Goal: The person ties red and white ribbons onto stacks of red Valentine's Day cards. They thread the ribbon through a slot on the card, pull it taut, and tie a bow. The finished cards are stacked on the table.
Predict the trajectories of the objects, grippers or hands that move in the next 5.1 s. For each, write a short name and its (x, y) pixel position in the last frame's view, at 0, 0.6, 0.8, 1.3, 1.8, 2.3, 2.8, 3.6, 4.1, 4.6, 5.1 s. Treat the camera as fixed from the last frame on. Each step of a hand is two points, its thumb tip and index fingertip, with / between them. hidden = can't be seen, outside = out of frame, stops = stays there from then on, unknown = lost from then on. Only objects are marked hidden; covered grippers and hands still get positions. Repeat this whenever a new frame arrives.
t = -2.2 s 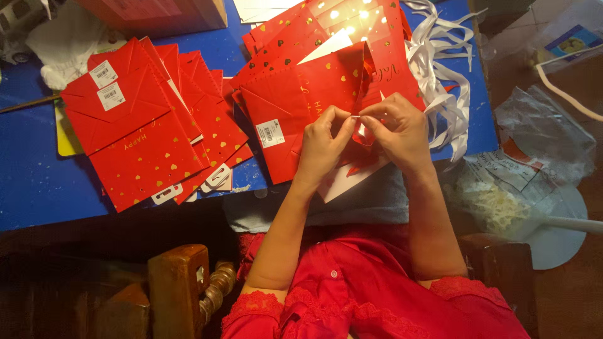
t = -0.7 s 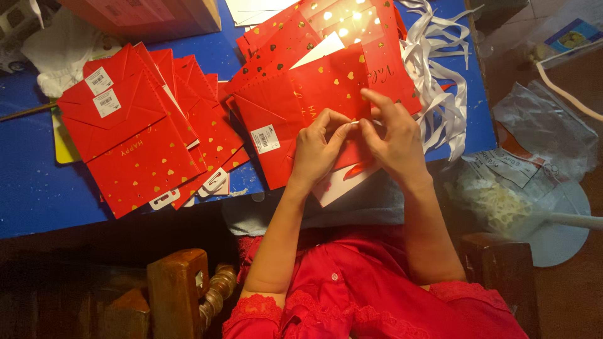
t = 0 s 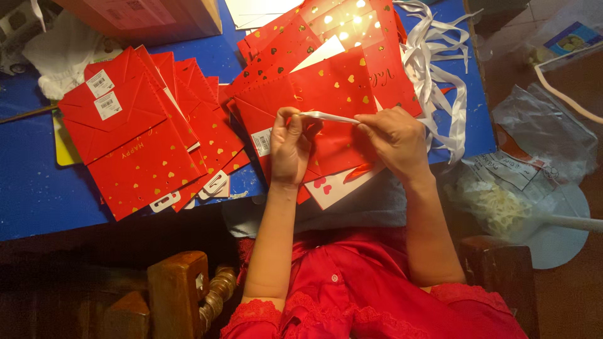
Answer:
red gift bag with gold hearts: (306, 113) (307, 117) (308, 117) (307, 118) (305, 119) (308, 118) (308, 119) (308, 122) (316, 127) (312, 117) (309, 117)
white satin ribbon: (330, 117) (347, 103) (347, 117) (329, 140) (349, 116) (322, 145) (279, 133) (261, 133) (283, 142) (290, 125) (305, 109)
left hand: (293, 117)/(298, 113) (341, 123)/(343, 108) (342, 124)/(346, 117) (301, 117)/(303, 115) (352, 136)/(345, 133) (309, 126)/(304, 128) (203, 129)/(203, 115) (179, 142)/(183, 133) (205, 133)/(195, 122) (214, 111)/(218, 89) (240, 107)/(246, 104)
right hand: (361, 128)/(359, 115) (359, 126)/(357, 115) (358, 126)/(357, 115) (358, 126)/(357, 112) (358, 132)/(357, 117) (367, 132)/(359, 118) (363, 130)/(359, 118) (365, 121)/(360, 122) (370, 132)/(374, 134) (372, 123)/(376, 124) (373, 116)/(375, 97)

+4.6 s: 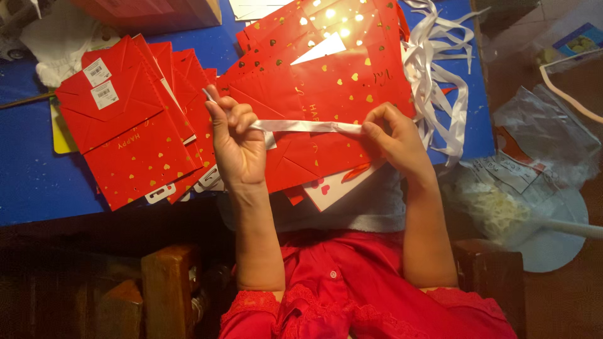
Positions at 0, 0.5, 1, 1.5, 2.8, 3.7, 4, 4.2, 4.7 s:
red gift bag with gold hearts: (305, 117) (302, 117) (302, 118) (300, 113) (293, 123) stops
white satin ribbon: (283, 125) (296, 111) (315, 178) (318, 174) (311, 181) (317, 157) (321, 142) (323, 144) (330, 105)
left hand: (206, 108)/(211, 87) (231, 107)/(236, 104) (287, 136)/(302, 134) (338, 98)/(342, 97) (333, 103)/(335, 105) (316, 98)/(319, 97) stops
right hand: (365, 126)/(369, 127) (366, 119)/(369, 100) (360, 120)/(371, 86) (362, 120)/(365, 88) (357, 107)/(345, 93) (374, 87)/(374, 87) (362, 92)/(359, 84) (347, 106)/(342, 92) (376, 84)/(370, 86)

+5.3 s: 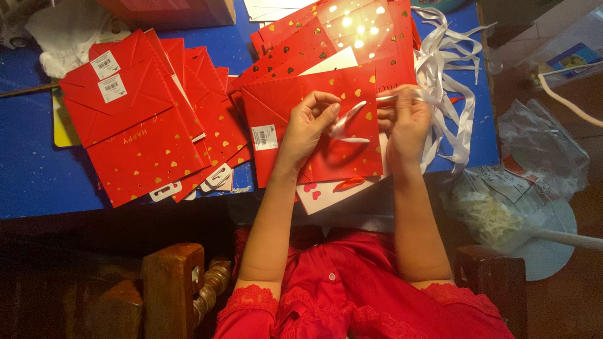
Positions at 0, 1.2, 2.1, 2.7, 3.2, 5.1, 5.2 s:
red gift bag with gold hearts: (313, 125) (313, 127) (310, 129) (304, 116) (340, 104) (370, 111) (382, 108)
white satin ribbon: (352, 111) (383, 97) (430, 108) (342, 122) (385, 144) (390, 169) (391, 171)
left hand: (337, 105)/(339, 103) (350, 111)/(350, 100) (371, 134)/(358, 91) (314, 151)/(308, 131) (381, 170)/(388, 152) unknown
right hand: (404, 91)/(392, 94) (398, 91)/(391, 91) (470, 119)/(449, 109) (345, 167)/(340, 140) (390, 146)/(388, 111) (396, 173)/(395, 157) (399, 180)/(406, 159)

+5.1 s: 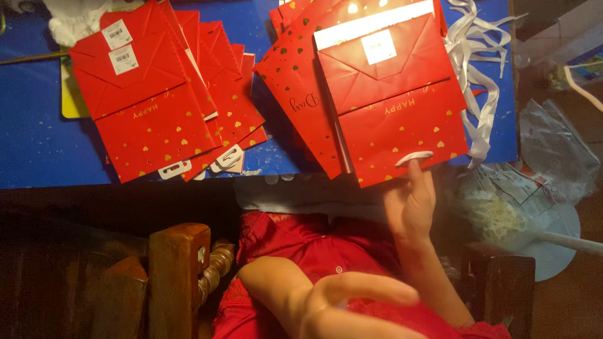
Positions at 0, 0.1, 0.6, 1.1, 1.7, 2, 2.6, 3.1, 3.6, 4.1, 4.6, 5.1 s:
red gift bag with gold hearts: (391, 99) (425, 153) stops
red gift bag with white hang tab: (141, 106) (141, 106) (141, 106) (143, 105) (343, 106) (363, 95) (356, 96) (371, 83) (368, 76) (366, 77) stops
red satin ribbon: hidden hidden hidden hidden hidden hidden hidden hidden hidden hidden (488, 71) (436, 100)
right hand: (416, 163)/(416, 147) (420, 170)/(428, 149) (414, 182)/(447, 162) (418, 177)/(438, 160) (409, 182)/(419, 172) (421, 177)/(422, 164) (461, 165)/(464, 154) (486, 120)/(489, 114) (478, 111)/(479, 109) (466, 98)/(470, 96) (509, 38)/(511, 35) (403, 122)/(404, 112)

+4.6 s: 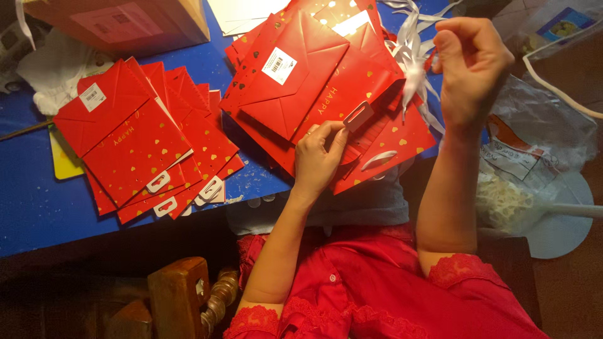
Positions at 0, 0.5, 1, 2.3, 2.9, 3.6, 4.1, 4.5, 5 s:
red gift bag with white hang tab: (318, 89) (316, 90) (317, 91) (320, 93) (318, 91) (322, 81) (322, 80) (307, 87) (303, 88)
red satin ribbon: (429, 64) (389, 99) (386, 105) (360, 137) (356, 141) (343, 117) (340, 114) (337, 132) (304, 120)
left hand: (345, 129)/(344, 126) (341, 126)/(342, 117) (338, 132)/(342, 125) (339, 133)/(340, 130) (349, 136)/(348, 133) (333, 107)/(334, 110) (346, 120)/(345, 113) (350, 127)/(348, 116) (320, 103)/(321, 102)
right hand: (439, 32)/(441, 29) (364, 125)/(363, 116) (350, 137)/(353, 132) (355, 144)/(360, 136) (359, 147)/(362, 135) (370, 122)/(376, 114) (366, 126)/(370, 109) (360, 129)/(359, 114) (353, 122)/(356, 120)

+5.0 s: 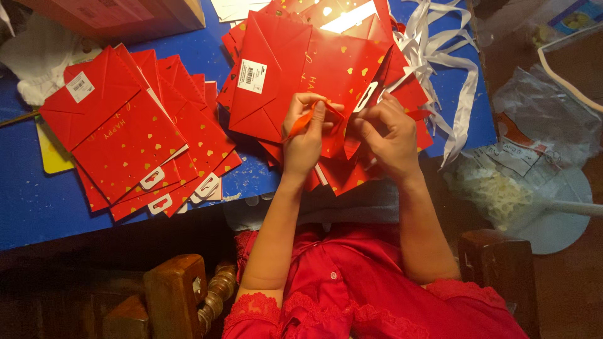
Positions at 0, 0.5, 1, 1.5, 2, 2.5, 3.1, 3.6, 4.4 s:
red satin ribbon: (306, 119) (312, 113) (303, 109) (304, 114) (297, 105) (298, 105) (292, 100) (294, 94) (285, 95)
left hand: (323, 101)/(324, 100) (344, 119)/(344, 115) (325, 107)/(331, 109) (347, 122)/(345, 119) (335, 115)/(335, 116) (334, 114)/(329, 128) (330, 113)/(334, 109) (345, 124)/(343, 111) (331, 109)/(329, 112)
right hand: (357, 122)/(361, 120) (359, 122)/(360, 114) (360, 126)/(360, 119) (356, 125)/(357, 113) (355, 124)/(363, 122) (385, 123)/(389, 116) (362, 135)/(367, 122) (363, 134)/(363, 114) (358, 133)/(361, 117)

